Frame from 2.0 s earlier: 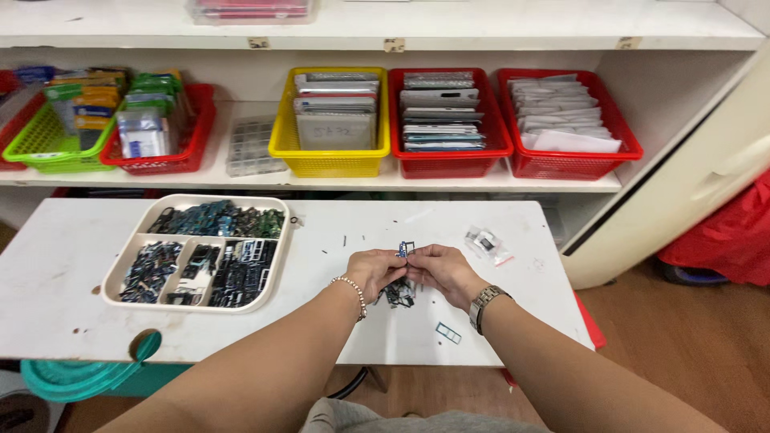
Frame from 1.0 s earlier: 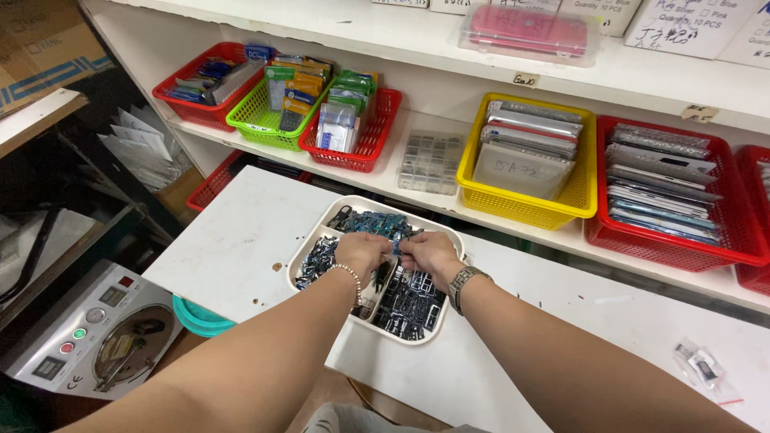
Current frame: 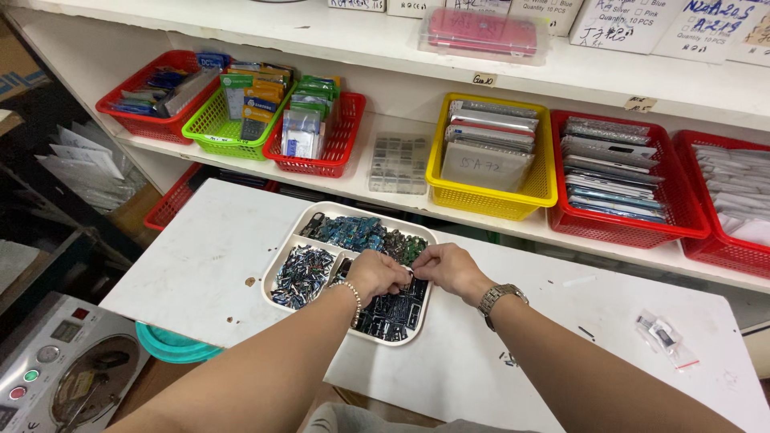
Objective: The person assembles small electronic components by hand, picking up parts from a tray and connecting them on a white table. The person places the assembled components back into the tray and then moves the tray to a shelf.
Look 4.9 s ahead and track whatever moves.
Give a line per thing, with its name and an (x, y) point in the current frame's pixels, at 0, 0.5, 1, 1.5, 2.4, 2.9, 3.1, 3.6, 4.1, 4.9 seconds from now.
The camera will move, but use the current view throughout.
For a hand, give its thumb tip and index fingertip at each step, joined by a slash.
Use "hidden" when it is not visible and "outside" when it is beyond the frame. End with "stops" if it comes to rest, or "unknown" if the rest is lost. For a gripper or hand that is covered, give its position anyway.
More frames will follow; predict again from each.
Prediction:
teal SIM card tray: outside outside outside (608, 420) (592, 345) (514, 312) (466, 293) (393, 281) hidden hidden
left hand: (408, 280)/(406, 279) (404, 304)/(396, 298) (510, 327)/(505, 321) (596, 418)/(598, 402) (583, 342)/(580, 347) (510, 317)/(505, 310) (458, 302)/(453, 294) (386, 299)/(384, 293) (438, 292)/(434, 286) (494, 361)/(489, 339)
right hand: (417, 274)/(417, 273) (419, 294)/(423, 283) (544, 315)/(543, 320) outside/(623, 424) (603, 362)/(602, 365) (525, 305)/(519, 309) (480, 288)/(471, 291) (397, 282)/(406, 281) (444, 286)/(445, 281) (524, 367)/(523, 342)

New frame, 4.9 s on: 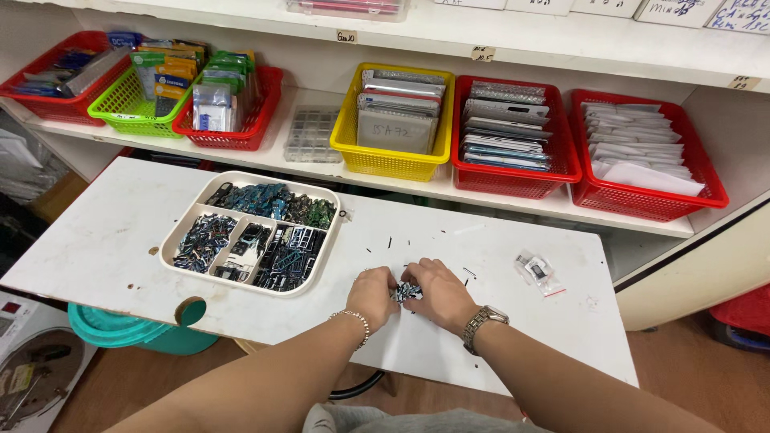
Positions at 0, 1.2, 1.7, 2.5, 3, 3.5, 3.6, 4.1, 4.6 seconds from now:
bunch of tiny phone side buttons: (407, 291) (415, 273) (391, 254) (230, 233) (218, 229) (218, 227) hidden hidden hidden
left hand: (395, 307)/(391, 288) (406, 271)/(406, 271) (387, 254)/(387, 254) (224, 230)/(224, 232) (213, 253)/(219, 250) (216, 247)/(216, 248) (226, 241)/(225, 239) (332, 242)/(332, 242) (367, 256)/(371, 248)
right hand: (407, 304)/(408, 283) (418, 272)/(418, 277) (398, 253)/(395, 259) (233, 226)/(236, 230) (233, 231)/(225, 233) (232, 240)/(230, 238) (236, 232)/(236, 227) (386, 237)/(397, 235) (404, 245)/(414, 246)

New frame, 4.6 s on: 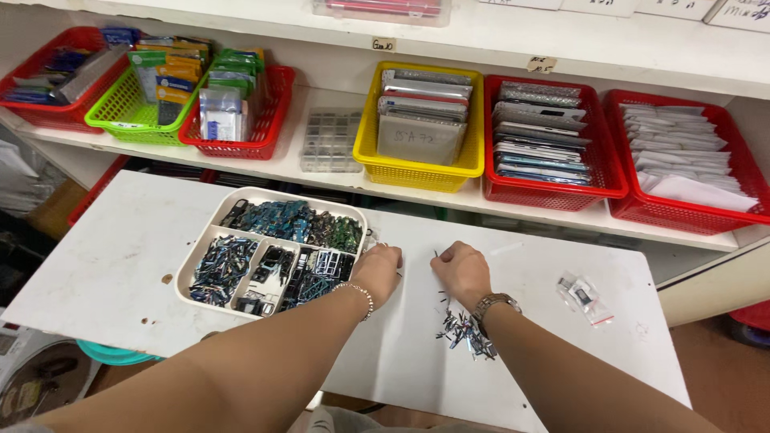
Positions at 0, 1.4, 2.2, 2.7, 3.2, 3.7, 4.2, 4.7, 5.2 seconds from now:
black SIM card tray: hidden hidden hidden hidden hidden hidden hidden (473, 294) (454, 289)
left hand: (395, 277)/(398, 266) (315, 243)/(318, 244) (221, 261)/(224, 269) (332, 241)/(334, 239) (437, 308)/(431, 300) (440, 329)/(441, 313) (431, 321)/(432, 316) (464, 296)/(459, 298) (440, 286)/(439, 287)
right hand: (434, 263)/(444, 263) (320, 243)/(318, 249) (245, 253)/(250, 262) (339, 248)/(341, 254) (473, 294)/(472, 293) (470, 345)/(487, 322) (465, 326)/(472, 315) (481, 303)/(479, 304) (471, 298)/(472, 299)

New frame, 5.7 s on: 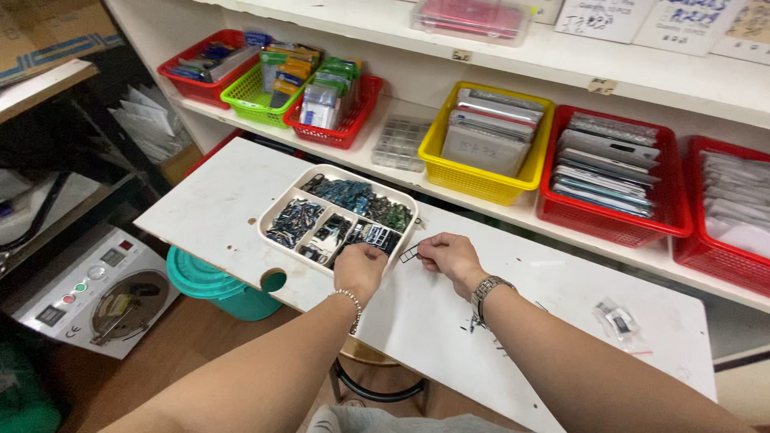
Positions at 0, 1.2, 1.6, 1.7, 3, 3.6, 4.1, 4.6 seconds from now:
bunch of tiny phone side buttons: hidden hidden hidden (482, 311) (481, 289) (397, 227) (315, 210) (312, 214)
left hand: (386, 258)/(382, 261) (401, 255)/(391, 252) (467, 321)/(467, 299) (471, 327)/(469, 302) (478, 294)/(476, 289) (392, 226)/(390, 224) (316, 214)/(314, 214) (308, 220)/(306, 217)
right hand: (420, 249)/(420, 249) (431, 249)/(432, 249) (500, 300)/(487, 293) (499, 315)/(489, 302) (487, 300)/(484, 295) (399, 229)/(398, 226) (318, 210)/(317, 210) (317, 215)/(315, 214)

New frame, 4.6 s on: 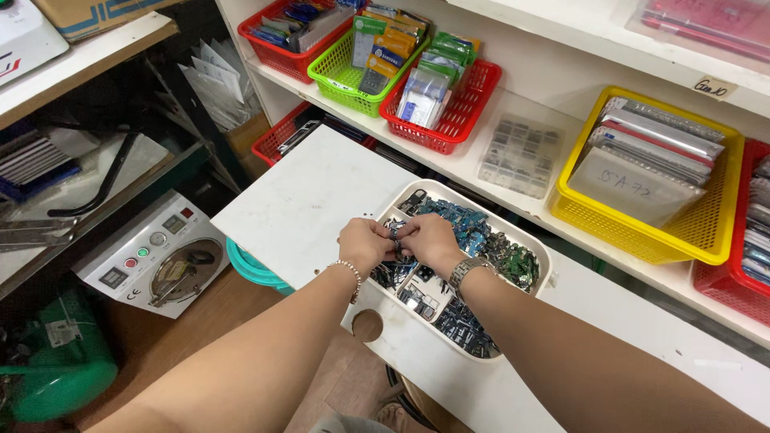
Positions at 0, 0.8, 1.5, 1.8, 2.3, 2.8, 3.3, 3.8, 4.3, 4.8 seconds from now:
left hand: (391, 244)/(388, 240) (402, 245)/(398, 243) (571, 350)/(570, 343) outside/(606, 392) outside outside outside (599, 428)/(591, 383) (578, 384)/(577, 377) (576, 369)/(573, 366)
right hand: (402, 240)/(400, 237) (409, 241)/(407, 235) (639, 360)/(639, 354) (668, 414)/(676, 406) outside/(657, 428) (661, 429)/(657, 408) (650, 432)/(655, 418) (612, 413)/(625, 381) (605, 406)/(609, 390) (624, 396)/(615, 390)

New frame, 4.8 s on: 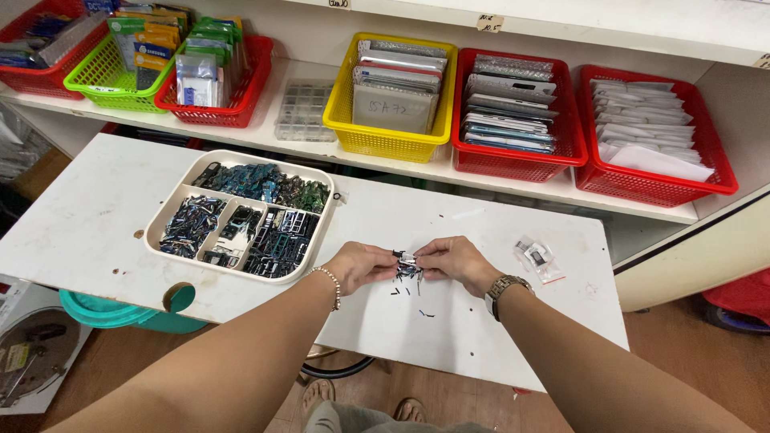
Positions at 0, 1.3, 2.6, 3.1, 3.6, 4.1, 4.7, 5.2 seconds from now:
small black phone component: hidden hidden hidden (389, 259) (384, 239) (366, 230) hidden hidden
left hand: (392, 259)/(394, 259) (311, 232)/(312, 235) (380, 279)/(377, 268) (384, 264)/(384, 266) (374, 238)/(378, 244) (356, 231)/(362, 234) (285, 218)/(293, 222) (220, 233)/(229, 238)
right hand: (419, 262)/(417, 261) (341, 215)/(342, 214) (417, 263)/(410, 256) (395, 258)/(396, 259) (394, 240)/(389, 241) (376, 231)/(371, 239) (312, 208)/(316, 214) (251, 228)/(255, 225)

